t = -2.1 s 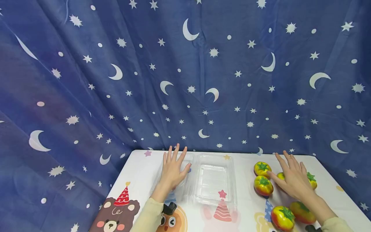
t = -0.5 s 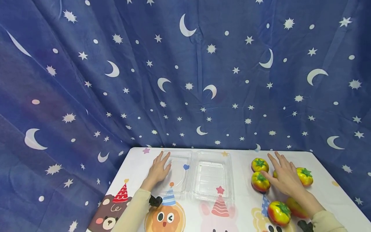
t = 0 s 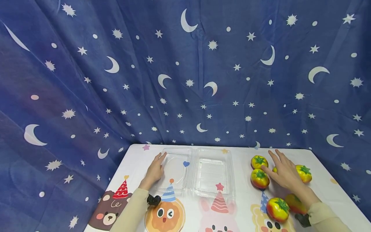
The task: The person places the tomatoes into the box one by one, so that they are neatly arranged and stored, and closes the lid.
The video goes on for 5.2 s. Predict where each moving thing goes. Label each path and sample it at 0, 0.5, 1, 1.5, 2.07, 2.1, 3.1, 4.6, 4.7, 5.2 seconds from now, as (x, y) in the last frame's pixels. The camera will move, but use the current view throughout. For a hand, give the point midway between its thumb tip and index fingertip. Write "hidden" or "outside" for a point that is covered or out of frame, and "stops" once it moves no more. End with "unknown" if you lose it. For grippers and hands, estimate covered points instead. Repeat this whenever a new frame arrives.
yellow-red tomato: (259, 163) (259, 163) (259, 163) (258, 163) (257, 162) (257, 162) (223, 145) (204, 157) stops
right hand: (265, 159) (263, 156) (260, 159) (258, 158) (256, 158) (256, 158) (223, 142) (208, 154) (209, 152) (237, 145)

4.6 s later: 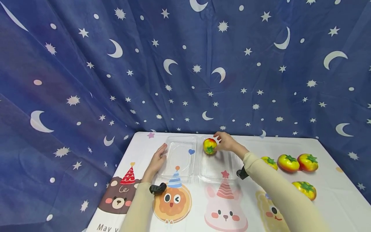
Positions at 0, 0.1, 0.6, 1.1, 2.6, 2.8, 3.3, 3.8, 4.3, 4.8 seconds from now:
yellow-red tomato: (269, 164) (269, 164) (269, 164) (269, 164) (269, 167) (266, 167) (260, 154) (250, 141) (229, 140) (216, 147)
right hand: (214, 143) (215, 142) (244, 135) (265, 149) (261, 158) (259, 161) (255, 148) (246, 135) (227, 135) (214, 143)

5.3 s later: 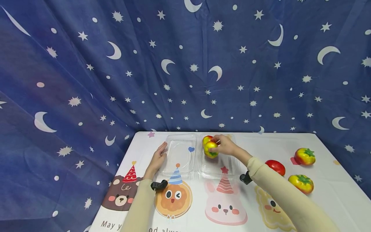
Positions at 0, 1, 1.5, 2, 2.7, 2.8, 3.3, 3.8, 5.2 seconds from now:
yellow-red tomato: (275, 168) (275, 168) (275, 168) (275, 168) (275, 168) (285, 167) (282, 164) (279, 162) (236, 146)
right hand: (209, 146) (208, 149) (221, 143) (249, 147) (266, 158) (267, 159) (269, 162) (270, 160) (235, 143)

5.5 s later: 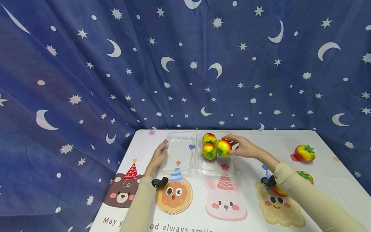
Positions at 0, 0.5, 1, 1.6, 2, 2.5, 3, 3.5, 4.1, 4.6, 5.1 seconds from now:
yellow-red tomato: (224, 148) (218, 153) (214, 158) (209, 162) stops
right hand: (224, 146) (219, 151) (215, 156) (210, 162) (210, 162) (212, 161) (241, 140) (295, 143) (310, 146) (310, 149) (307, 150)

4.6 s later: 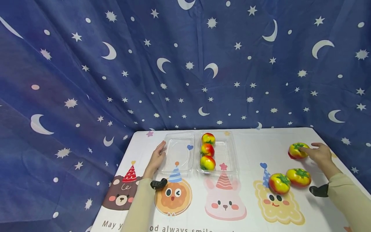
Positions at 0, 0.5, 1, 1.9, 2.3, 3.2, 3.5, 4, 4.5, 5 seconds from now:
yellow-red tomato: (299, 151) (297, 151) (293, 146) (273, 140) (263, 139) (235, 132) (226, 135) (223, 140) stops
right hand: (307, 146) (304, 147) (299, 143) (278, 137) (266, 135) (238, 128) (228, 131) (225, 137) (223, 141) (229, 138)

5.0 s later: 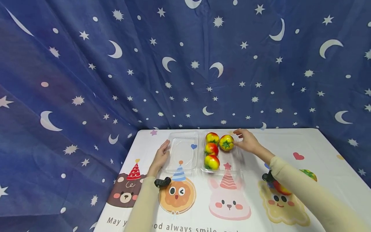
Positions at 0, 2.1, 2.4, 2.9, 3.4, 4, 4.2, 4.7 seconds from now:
yellow-red tomato: (309, 175) (298, 168) (286, 157) (251, 141) (233, 144) (230, 149) (228, 151) (228, 152)
right hand: (233, 138) (297, 162) (284, 151) (247, 136) (229, 142) (226, 147) (225, 150) (224, 152)

